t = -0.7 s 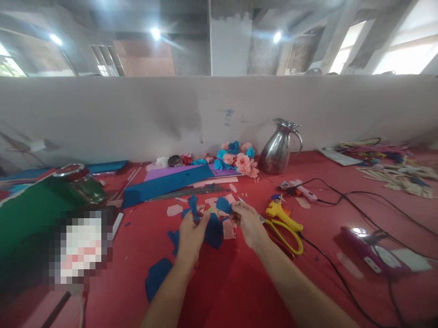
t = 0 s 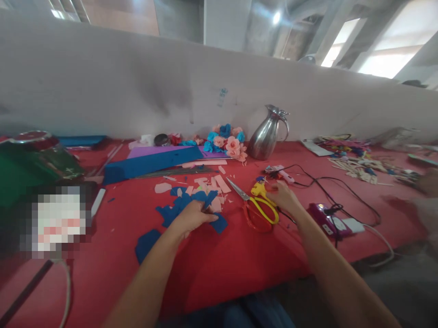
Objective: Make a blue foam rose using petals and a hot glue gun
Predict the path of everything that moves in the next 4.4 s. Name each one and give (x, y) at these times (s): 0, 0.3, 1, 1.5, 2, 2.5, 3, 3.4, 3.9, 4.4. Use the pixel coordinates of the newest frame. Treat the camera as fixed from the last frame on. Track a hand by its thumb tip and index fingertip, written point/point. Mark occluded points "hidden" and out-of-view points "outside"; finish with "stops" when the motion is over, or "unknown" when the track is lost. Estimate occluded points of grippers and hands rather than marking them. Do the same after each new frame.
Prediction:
yellow hot glue gun: (261, 191) (261, 190) (251, 220) (245, 226) (246, 223) (255, 205) (260, 193) stops
blue foam rose: (211, 197) (215, 199) (215, 200) (218, 202) (220, 203) (220, 203) (213, 199) (207, 193) (198, 180) (200, 181)
blue foam petal: (219, 223) (218, 225) (218, 225) (220, 225) (220, 225) (221, 225) (216, 219) (214, 207) (216, 184) (218, 178)
left hand: (218, 218)/(213, 216) (216, 220)/(212, 218) (217, 220)/(212, 219) (217, 225)/(213, 221) (217, 226)/(214, 220) (216, 226)/(212, 221) (212, 220)/(208, 218) (210, 210)/(208, 206) (199, 189)/(202, 190) (204, 188)/(207, 192)
right hand: (266, 192)/(268, 191) (264, 191)/(269, 193) (250, 235)/(260, 245) (242, 238)/(260, 249) (243, 232)/(262, 247) unknown

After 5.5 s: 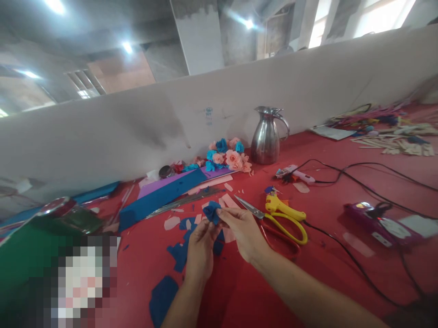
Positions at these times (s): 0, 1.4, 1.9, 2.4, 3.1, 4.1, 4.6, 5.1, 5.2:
blue foam rose: (211, 212) (207, 217) (214, 216) (216, 218) (218, 219) (215, 215) stops
left hand: (215, 221)/(216, 223) (215, 225)/(218, 222) (216, 228)/(219, 222) (216, 228)/(219, 225) (218, 231)/(221, 228) (215, 225)/(217, 224) (214, 226)/(216, 222) (210, 226)/(208, 221) (209, 226)/(208, 222)
right hand: (217, 211)/(211, 215) (210, 224)/(215, 220) (209, 228)/(210, 220) (210, 228)/(209, 225) (209, 228)/(210, 227) (225, 209)/(225, 206) (212, 227)/(211, 225) (210, 226)/(206, 224) (210, 226)/(207, 225)

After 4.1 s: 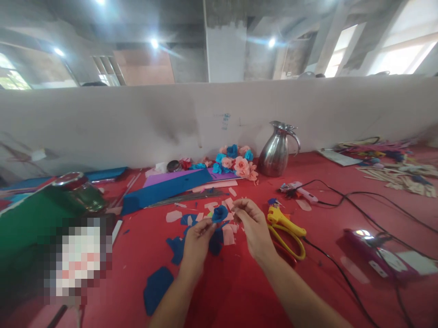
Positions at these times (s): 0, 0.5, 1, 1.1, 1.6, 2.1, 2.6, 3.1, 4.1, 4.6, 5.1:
left hand: (219, 224)/(220, 224) (219, 224)/(220, 221) (215, 224)/(213, 219) (214, 223)/(213, 219) (213, 222)/(213, 222) (205, 218)/(207, 216) (216, 223)/(216, 214) (215, 227)/(216, 221) (213, 223)/(213, 218) stops
right hand: (233, 209)/(233, 207) (216, 225)/(216, 223) (215, 223)/(211, 221) (215, 223)/(212, 222) (218, 224)/(213, 222) (215, 224)/(214, 225) (216, 224)/(213, 224) (217, 226)/(213, 217) (222, 218)/(224, 225) (222, 218)/(222, 228) (227, 211)/(226, 221)

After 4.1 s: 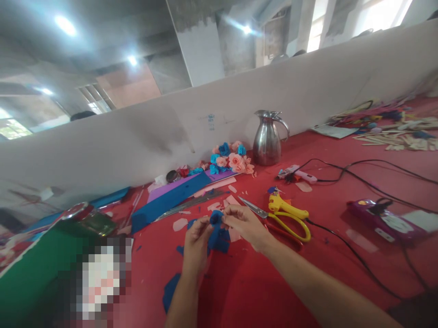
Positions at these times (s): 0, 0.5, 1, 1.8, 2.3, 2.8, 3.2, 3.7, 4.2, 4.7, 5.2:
blue foam rose: (216, 219) (215, 220) (219, 223) (218, 221) (219, 222) (220, 223) (223, 227) (226, 232) (226, 231) (221, 225) (218, 225)
left hand: (215, 225)/(214, 220) (213, 224)/(214, 220) (214, 224)/(216, 219) (213, 222)/(215, 220) (214, 222)/(216, 221) (216, 223)/(218, 221) (219, 227)/(222, 229) (221, 229)/(223, 234) (221, 229)/(224, 233) (215, 226)/(218, 223) (214, 227)/(216, 224)

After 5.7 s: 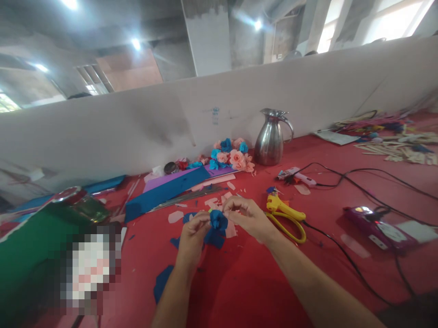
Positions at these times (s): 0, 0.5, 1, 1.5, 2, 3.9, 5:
blue foam rose: (218, 220) (218, 220) (222, 223) (218, 220) (212, 209) (161, 214) (189, 213)
blue foam petal: hidden hidden hidden hidden hidden (194, 238) (205, 220)
left hand: (213, 221)/(216, 219) (212, 220)/(214, 219) (217, 222)/(220, 224) (214, 222)/(216, 218) (210, 217)/(209, 213) (171, 212)/(174, 212) (208, 220)/(206, 217)
right hand: (224, 213)/(227, 219) (224, 212)/(224, 217) (224, 203)/(221, 214) (221, 207)/(224, 216) (215, 220)/(214, 220) (192, 250)/(193, 246) (209, 225)/(209, 217)

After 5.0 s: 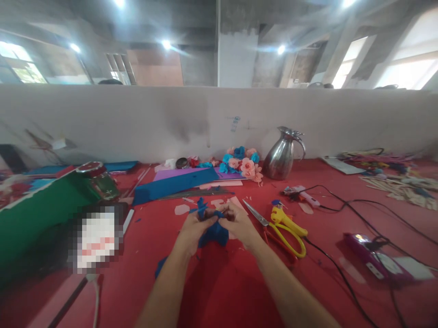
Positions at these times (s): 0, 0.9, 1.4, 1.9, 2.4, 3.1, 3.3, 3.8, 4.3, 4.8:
yellow hot glue gun: (283, 219) (280, 215) (299, 208) (277, 263) (279, 261) (276, 287) (291, 264) (276, 215) (286, 218) (286, 218)
blue foam rose: (201, 206) (236, 227) (239, 231) (240, 232) (242, 233) (241, 233) (239, 231) (218, 213) (219, 206) (212, 203)
blue foam petal: (215, 215) (245, 254) (245, 254) (244, 253) (245, 252) (247, 253) (245, 251) (222, 233) (228, 220) (230, 202)
left hand: (219, 216)/(216, 213) (246, 243)/(241, 239) (243, 247)/(240, 245) (244, 247)/(243, 245) (243, 252)/(241, 246) (243, 251)/(241, 247) (241, 249)/(240, 242) (226, 226)/(221, 213) (224, 223)/(221, 213) (219, 211)/(219, 212)
right hand: (218, 220)/(219, 213) (291, 224)/(287, 212) (293, 219)/(294, 223) (274, 277)/(282, 289) (274, 274)/(288, 290) (291, 292)/(287, 289) (296, 271)/(294, 261) (269, 216)/(263, 209) (232, 212)/(233, 217) (234, 199)/(231, 202)

